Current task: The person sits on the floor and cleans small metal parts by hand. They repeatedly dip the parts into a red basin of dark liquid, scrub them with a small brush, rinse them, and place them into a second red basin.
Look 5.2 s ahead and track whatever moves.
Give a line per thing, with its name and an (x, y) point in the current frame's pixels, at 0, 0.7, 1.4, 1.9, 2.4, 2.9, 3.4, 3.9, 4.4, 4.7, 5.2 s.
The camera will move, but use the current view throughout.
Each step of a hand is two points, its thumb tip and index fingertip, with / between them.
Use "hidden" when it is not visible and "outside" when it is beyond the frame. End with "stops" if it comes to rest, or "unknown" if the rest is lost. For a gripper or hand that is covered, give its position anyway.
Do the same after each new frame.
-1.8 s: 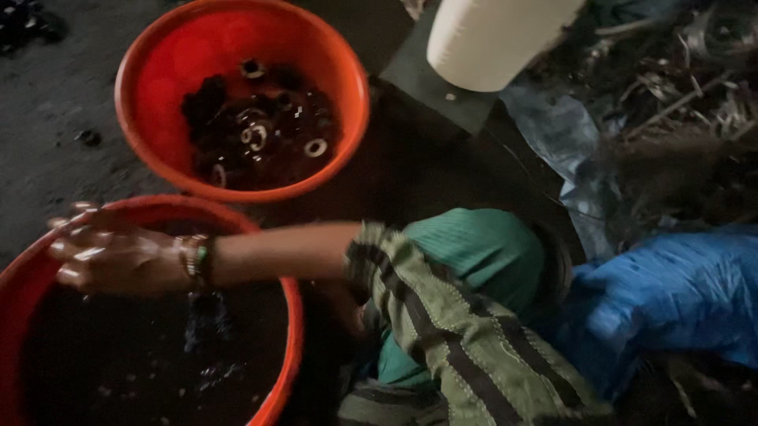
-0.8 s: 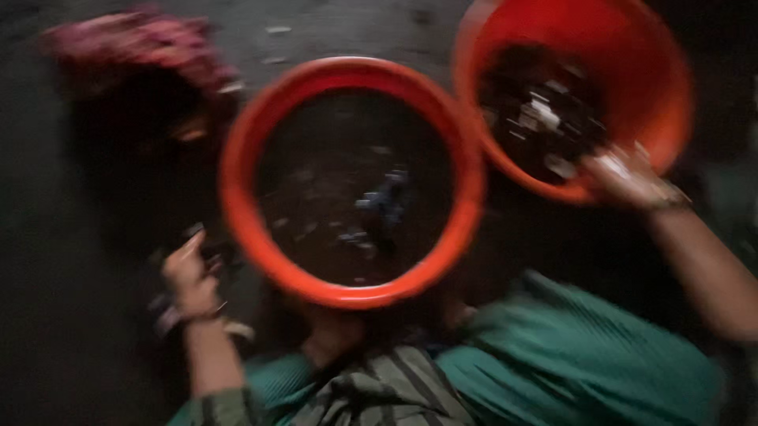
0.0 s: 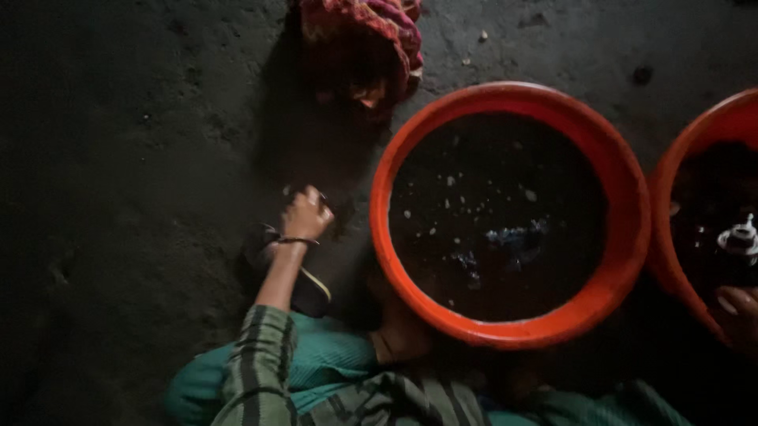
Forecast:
dark cylindrical metal part: (310, 198) (382, 197) (483, 227) (487, 234) (484, 248) (449, 222) (465, 235) (466, 234) (481, 236) (461, 226) (424, 238)
thin metal blade: (597, 295) (597, 295) (597, 295) (597, 295) (597, 295) (597, 295) (597, 295) (597, 295) (597, 295) (589, 293) (578, 289)
left hand: (325, 200)/(308, 182) (402, 209)/(372, 174) (486, 238)/(485, 215) (498, 240)/(484, 220) (501, 242)/(487, 227) (447, 224)/(454, 215) (478, 262)/(468, 218) (483, 256)/(462, 211) (494, 262)/(462, 215) (476, 234)/(456, 197) (411, 214)/(424, 220)
right hand: (684, 320)/(690, 306) (624, 242)/(614, 218) (494, 211)/(496, 231) (499, 216)/(495, 243) (494, 225)/(499, 245) (514, 214)/(512, 217) (492, 238)/(492, 226) (484, 254)/(484, 222) (500, 241)/(482, 217) (480, 236)/(460, 215) (586, 293)/(586, 282)

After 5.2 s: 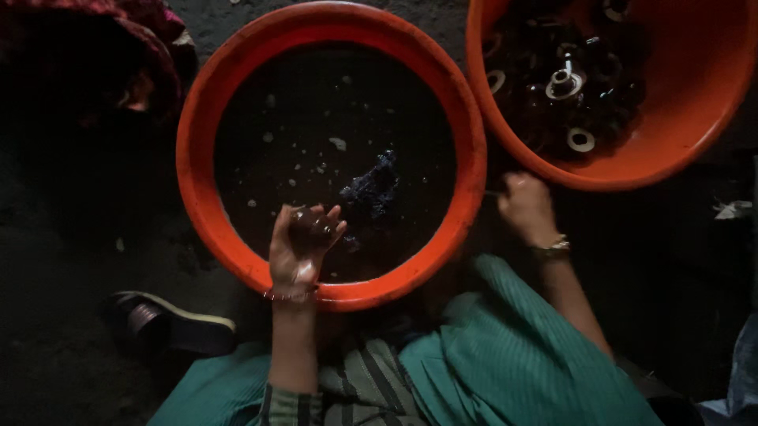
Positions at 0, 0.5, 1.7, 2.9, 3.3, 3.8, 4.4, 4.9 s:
dark cylindrical metal part: (310, 228) (310, 224) (331, 245) (308, 229) (315, 222) (327, 222) (320, 240) (324, 233)
thin metal blade: (493, 193) hidden (344, 270) (330, 242) (345, 224) (351, 233) (344, 258) (348, 245)
left hand: (283, 211)/(301, 210) (286, 210)/(308, 204) (312, 215)/(326, 214) (293, 208)/(293, 204) (297, 219)/(309, 187) (308, 213)/(323, 201) (311, 215)/(322, 217) (301, 210)/(318, 210)
right hand: (500, 195)/(497, 184) (520, 188)/(523, 183) (370, 265)/(364, 264) (356, 243)/(349, 231) (373, 231)/(364, 213) (365, 238)/(369, 232) (362, 257)/(363, 257) (363, 252)/(358, 246)

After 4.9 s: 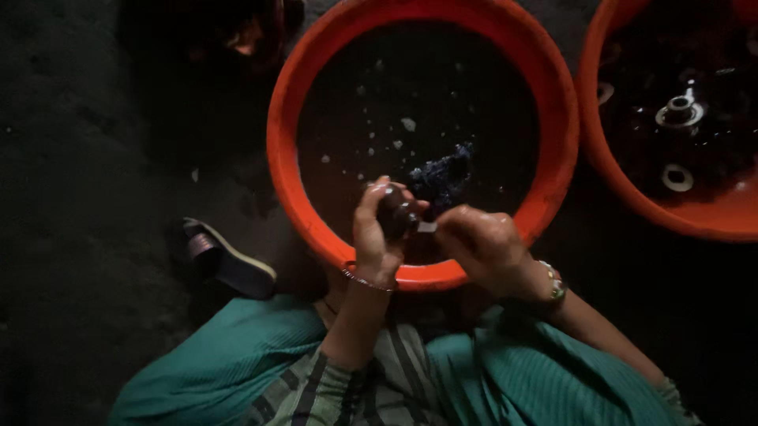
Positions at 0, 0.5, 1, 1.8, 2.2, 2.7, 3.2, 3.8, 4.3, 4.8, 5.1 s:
dark cylindrical metal part: (396, 211) (376, 203) (370, 212) (337, 207) (330, 203) (314, 209) (251, 231) (271, 223) (284, 219) (300, 213) (270, 249)
metal part with silver flange: (679, 111) (679, 111) (679, 111) (679, 111) (679, 111) (679, 111) (746, 80) (507, 125) (272, 214) (290, 201) (280, 199)
thin metal blade: (428, 226) (413, 214) (398, 230) (475, 165) (600, 210) (571, 217) (571, 217) hidden hidden hidden hidden
dark sandal with pink strap: (225, 257) (225, 257) (225, 257) (225, 257) (225, 257) (225, 257) (225, 257) (225, 257) (225, 257) (225, 257) (218, 329)
left hand: (379, 183)/(393, 187) (364, 184)/(370, 179) (387, 201)/(377, 186) (342, 184)/(335, 178) (329, 187)/(324, 183) (299, 193)/(300, 191) (240, 209)/(228, 210) (245, 213)/(249, 214) (281, 213)/(282, 212) (313, 219)/(290, 212) (275, 243)/(264, 245)
right hand: (436, 237)/(432, 229) (435, 221)/(426, 213) (416, 237)/(420, 232) (496, 187)/(494, 191) (604, 212)/(616, 221) (670, 119)/(714, 87) (695, 88)/(728, 65) (535, 107)/(528, 61) (274, 201)/(286, 181) (298, 183)/(309, 173) (283, 189)/(291, 173)

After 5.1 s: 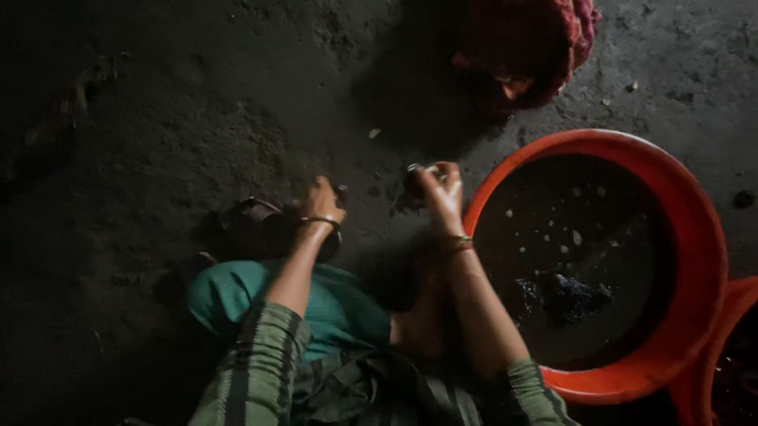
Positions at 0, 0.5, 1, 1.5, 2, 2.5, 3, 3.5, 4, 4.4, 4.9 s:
dark cylindrical metal part: (332, 195) (344, 186) (347, 186) (336, 182) (337, 178) (339, 176) (338, 175) (336, 171) (345, 170) stops
metal part with silver flange: (423, 179) (384, 172) (380, 182) (410, 136) (410, 122) (385, 156) (376, 166) (400, 141) (410, 122) (408, 124) (378, 160)
dark sandal with pink strap: (272, 227) (245, 211) stops
left hand: (342, 195)/(330, 188) (339, 200)/(340, 175) (345, 194)/(341, 174) (344, 195)/(333, 174) (344, 189)/(331, 169) (343, 176)/(330, 167) (347, 182)/(334, 167) (346, 179)/(333, 163) (355, 182)/(339, 165) stops
right hand: (416, 169)/(426, 163) (367, 170)/(383, 157) (376, 159)/(382, 160) (394, 135)/(397, 137) (409, 135)/(405, 136) (376, 146)/(386, 152) (376, 124)/(381, 138) (400, 122)/(399, 136) (403, 125)/(403, 141) (396, 131)/(395, 140) (385, 123)/(390, 137)

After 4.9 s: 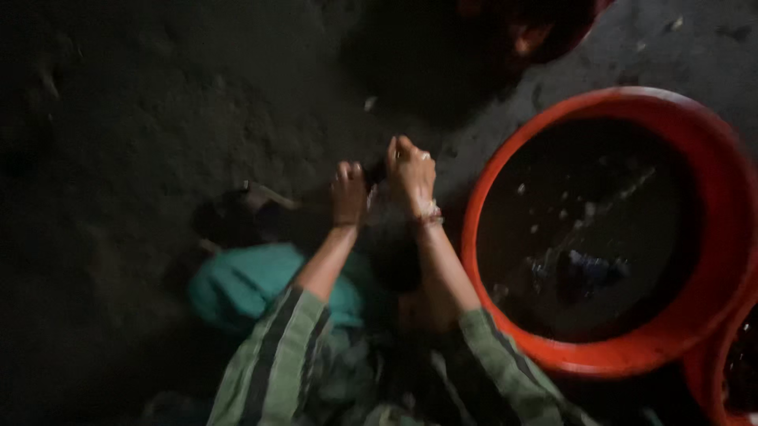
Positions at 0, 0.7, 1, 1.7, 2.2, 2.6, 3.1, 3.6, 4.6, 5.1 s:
dark cylindrical metal part: (359, 180) (360, 185) (359, 174) (392, 178) (395, 188) (394, 189) (398, 177) (435, 175) (460, 218) (460, 218)
metal part with silver flange: (386, 169) (381, 173) (403, 135) (595, 220) outside outside stops
left hand: (373, 188)/(357, 174) (372, 192)/(356, 177) (369, 187)/(354, 173) (392, 185)/(378, 166) (396, 186)/(381, 174) (392, 193)/(372, 171) (390, 150)/(376, 140) (431, 161)/(415, 148) (611, 203)/(621, 164) (570, 200)/(569, 168)
right hand: (394, 133)/(399, 147) (403, 141)/(407, 153) (404, 132)/(409, 146) (544, 178)/(528, 180) outside outside outside (709, 277)/(701, 260) (634, 257)/(658, 217) (615, 256)/(643, 235)

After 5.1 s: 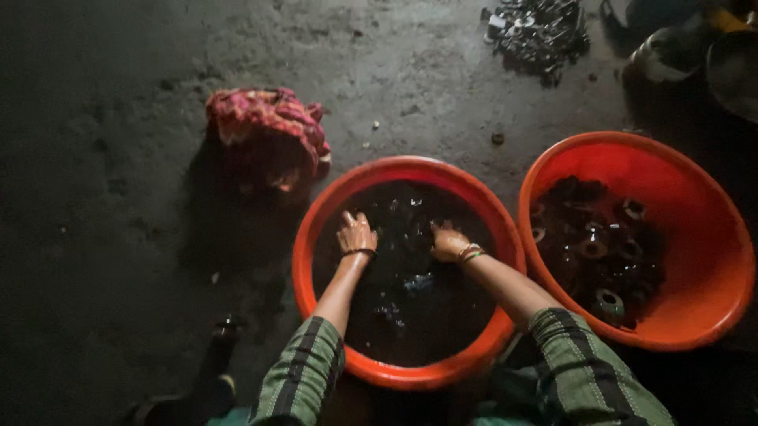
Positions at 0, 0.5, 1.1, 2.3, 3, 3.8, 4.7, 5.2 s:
dark blue scrubber: (418, 282) (419, 271) (419, 258) (407, 258) (432, 185) (392, 234) (404, 247) (400, 261)
notched metal ring: hidden (376, 234) (381, 250) (381, 255) (378, 262) (383, 247) (389, 252) (389, 256)
left hand: (374, 234)/(358, 214) (387, 238)/(373, 224) (358, 229)/(383, 230) (362, 245)/(373, 238) (359, 251)/(371, 245) (370, 233)/(385, 236) (371, 230)/(400, 236) (364, 233)/(400, 244)
right hand: (428, 250)/(434, 227) (428, 227)/(431, 217) (430, 265)/(416, 249) (416, 263)/(413, 256) (425, 188)/(424, 186) (396, 234)/(390, 223) (391, 268)/(391, 255) (401, 271)/(392, 263)

